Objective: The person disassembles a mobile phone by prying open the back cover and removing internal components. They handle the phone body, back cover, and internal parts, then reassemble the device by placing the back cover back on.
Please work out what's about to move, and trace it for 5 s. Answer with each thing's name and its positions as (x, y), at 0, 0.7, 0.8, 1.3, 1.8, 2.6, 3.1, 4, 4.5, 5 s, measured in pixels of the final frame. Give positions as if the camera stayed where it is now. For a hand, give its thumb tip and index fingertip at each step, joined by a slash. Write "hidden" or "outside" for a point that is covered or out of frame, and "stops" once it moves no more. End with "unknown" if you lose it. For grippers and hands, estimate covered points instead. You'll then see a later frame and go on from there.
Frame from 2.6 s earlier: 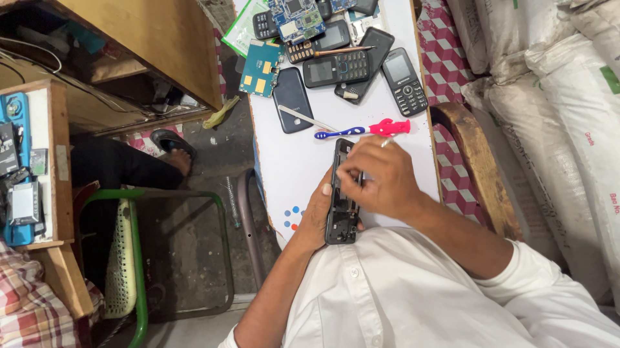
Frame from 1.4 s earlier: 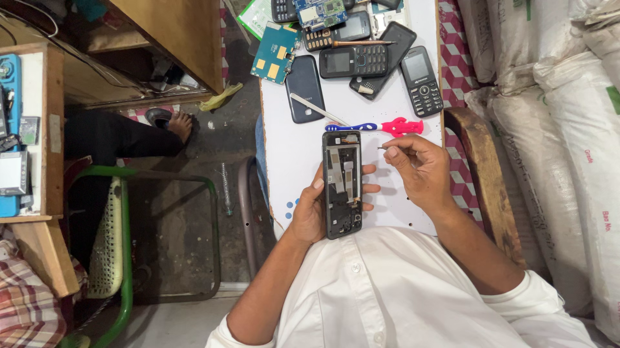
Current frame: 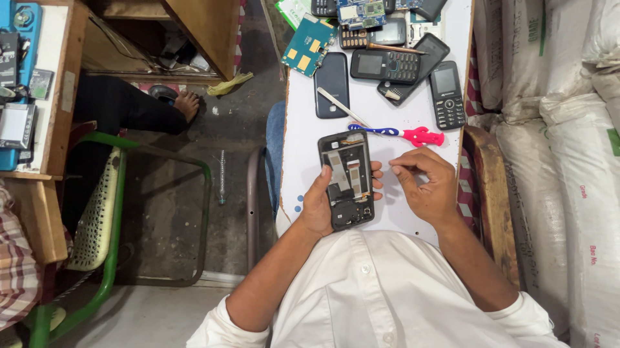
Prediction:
black opened smartphone body: (347, 181) (339, 158) (342, 162) (356, 181) (356, 186) (363, 185) (373, 186) stops
small thin metal blade: (394, 168) (384, 187) (384, 184) (408, 179) (346, 183) (362, 182) (366, 151) (366, 143) (374, 143) (382, 144)
left hand: (323, 163)/(375, 161) (288, 150)/(352, 128) (293, 150)/(351, 128) (298, 158)/(354, 136) (305, 167)/(360, 143) (320, 180)/(365, 144) (330, 173)/(368, 147) (328, 167)/(365, 145) (323, 167)/(369, 143) (321, 161)/(369, 143)
right hand: (394, 166)/(394, 160) (390, 185)/(386, 182) (388, 183)/(384, 182) (409, 182)/(409, 176) (350, 185)/(349, 176) (345, 172)/(348, 167) (366, 149)/(366, 144) (367, 144)/(369, 138) (354, 172)/(359, 172) (388, 144)/(394, 141)

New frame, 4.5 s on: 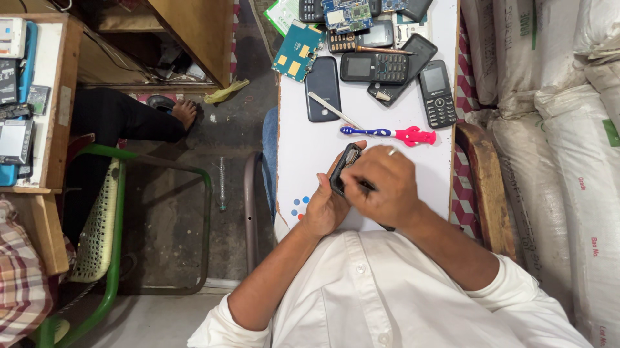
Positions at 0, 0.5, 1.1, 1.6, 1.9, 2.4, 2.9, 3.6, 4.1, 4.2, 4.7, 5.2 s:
black opened smartphone body: (362, 187) (365, 188) (367, 186) (364, 187) (360, 187) (360, 189) (362, 191) (367, 196) (359, 192) (362, 191) (359, 195) (345, 178)
small thin metal blade: (366, 146) (375, 146) (360, 143) (353, 156) hidden hidden hidden hidden hidden hidden (375, 163) (389, 179)
left hand: (316, 171)/(362, 146) (315, 165)/(362, 146) (315, 165)/(357, 143) (313, 172)/(358, 140) (313, 171)/(357, 140) (314, 168)/(358, 140) (310, 164)/(357, 139) (325, 155)/(363, 144) (320, 150)/(363, 149) (321, 149)/(362, 151) (308, 148)/(358, 144) (275, 154)/(332, 120)
right hand: (347, 175)/(352, 175) (380, 147)/(386, 144) (367, 143)/(368, 135) (355, 155)/(361, 151) (338, 179)/(349, 177) (343, 181)/(350, 183) (354, 193)/(357, 198) (350, 165)/(356, 166) (358, 205)/(360, 204) (353, 182)/(359, 181) (382, 161)/(387, 155) (401, 175)/(403, 168)

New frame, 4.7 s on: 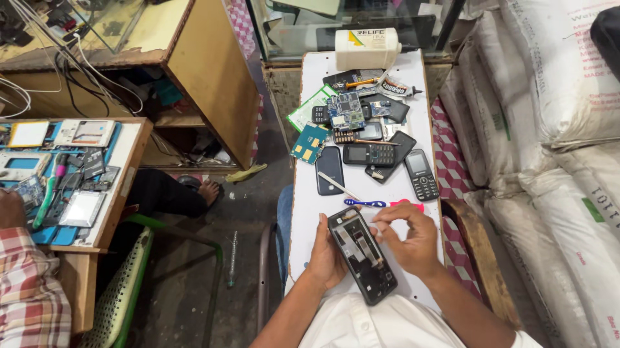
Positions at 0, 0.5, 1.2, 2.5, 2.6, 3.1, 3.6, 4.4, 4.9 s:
black opened smartphone body: (362, 255) (349, 238) (351, 253) (366, 265) stops
small thin metal blade: (373, 225) (388, 240) (381, 230) (352, 221) (351, 224) (352, 223) hidden hidden (357, 222)
left hand: (318, 213)/(360, 211) (291, 215)/(338, 190) (304, 218)/(353, 203) (341, 235)/(367, 224) (341, 237)/(364, 223) (339, 242)/(362, 219) (336, 245)/(363, 219) stops
right hand: (379, 223)/(383, 218) (398, 237)/(399, 231) (389, 231)/(392, 225) (355, 221)/(360, 219) (354, 227)/(361, 226) (355, 222)/(362, 221) (348, 233)/(356, 234) (356, 225)/(362, 225) (360, 221)/(365, 223)

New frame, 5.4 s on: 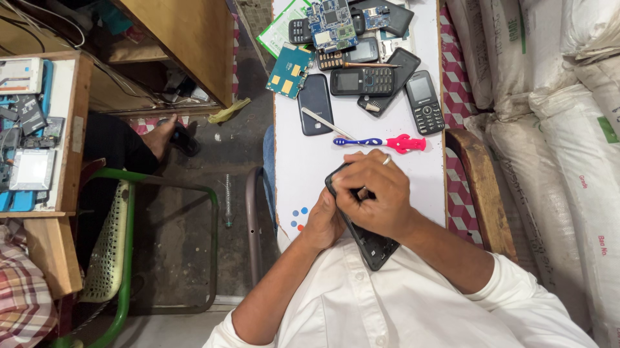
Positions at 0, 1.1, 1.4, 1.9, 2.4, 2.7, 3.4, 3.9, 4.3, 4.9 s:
small thin metal blade: hidden (366, 152) (362, 164) hidden hidden hidden (383, 252) (382, 246) (381, 269) (377, 229)
left hand: (323, 190)/(357, 174) (314, 193)/(354, 155) (331, 202)/(353, 159) (338, 201)/(353, 164) (333, 191)/(357, 165) (333, 185)/(357, 164) (331, 181)/(360, 171) (331, 180)/(360, 174) (328, 178)/(359, 166) (320, 175)/(352, 151)
right hand: (336, 181)/(344, 183) (372, 155)/(374, 149) (369, 166)/(371, 159) (345, 174)/(344, 169) (347, 188)/(345, 186) (362, 230)/(362, 230) (364, 250)/(364, 249) (356, 243)/(360, 242) (364, 273)/(369, 270) (383, 232)/(384, 229)

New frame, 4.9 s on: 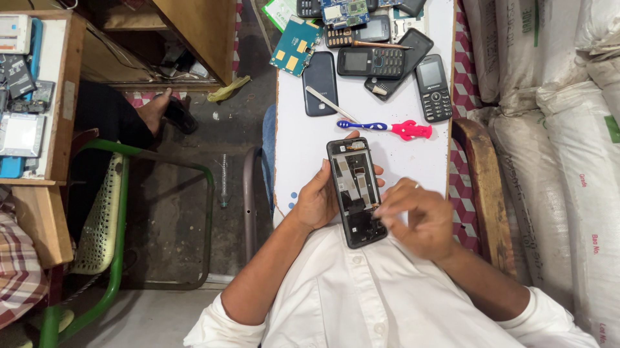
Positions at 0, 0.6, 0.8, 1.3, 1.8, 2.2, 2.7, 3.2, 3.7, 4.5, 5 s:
black opened smartphone body: (356, 192) (356, 193) (355, 193) (352, 194) (350, 179) (383, 198) (379, 179) (370, 168) (371, 174) stops
small thin metal blade: (378, 214) (393, 175) (394, 173) (470, 147) hidden hidden hidden (403, 129) (399, 129) (390, 139) (391, 164)
left hand: (322, 156)/(356, 134) (324, 157)/(357, 133) (322, 158)/(356, 132) (319, 162)/(353, 133) (317, 187)/(316, 129) (371, 235)/(356, 179) (367, 153)/(416, 170) (354, 148)/(391, 149) (358, 149)/(395, 151) (362, 151)/(394, 156) (357, 150)/(383, 163)
right hand: (383, 217)/(385, 214) (406, 175)/(403, 170) (405, 175)/(405, 170) (484, 144)/(487, 147) (435, 169)/(432, 166) (434, 153)/(433, 151) (413, 109)/(415, 108) (407, 128)/(410, 126) (400, 129)/(408, 126) (393, 139)/(396, 135) (379, 152)/(381, 151)

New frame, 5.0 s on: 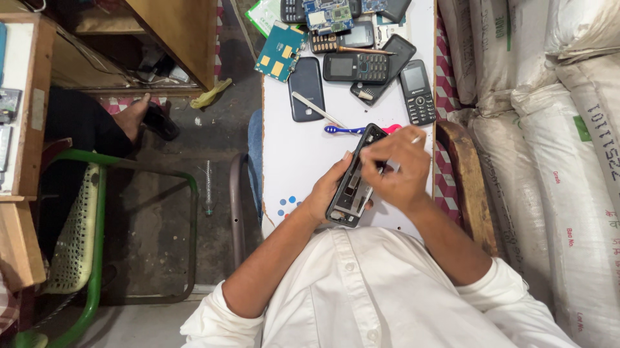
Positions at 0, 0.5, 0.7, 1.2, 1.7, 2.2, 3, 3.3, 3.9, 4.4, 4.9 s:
small thin metal blade: (380, 167) (377, 172) (377, 137) (366, 194) (359, 210) (347, 184) (348, 226) (349, 222) (358, 204) (363, 198) (364, 166)
left hand: (344, 153)/(371, 165) (346, 152)/(375, 162) (347, 155)/(378, 155) (344, 149)/(369, 160) (338, 148)/(374, 159) (332, 148)/(366, 153) (345, 146)/(379, 142) (345, 147)/(378, 141) (345, 147)/(376, 141) (343, 147)/(375, 143) (338, 144)/(370, 146)
right hand: (367, 155)/(370, 155) (365, 162)/(367, 162) (379, 135)/(384, 136) (352, 183)/(354, 184) (343, 201)/(346, 202) (351, 188)/(352, 182) (338, 215)/(340, 217) (335, 213)/(340, 214) (342, 192)/(344, 192) (344, 187)/(348, 187) (363, 167)/(368, 163)

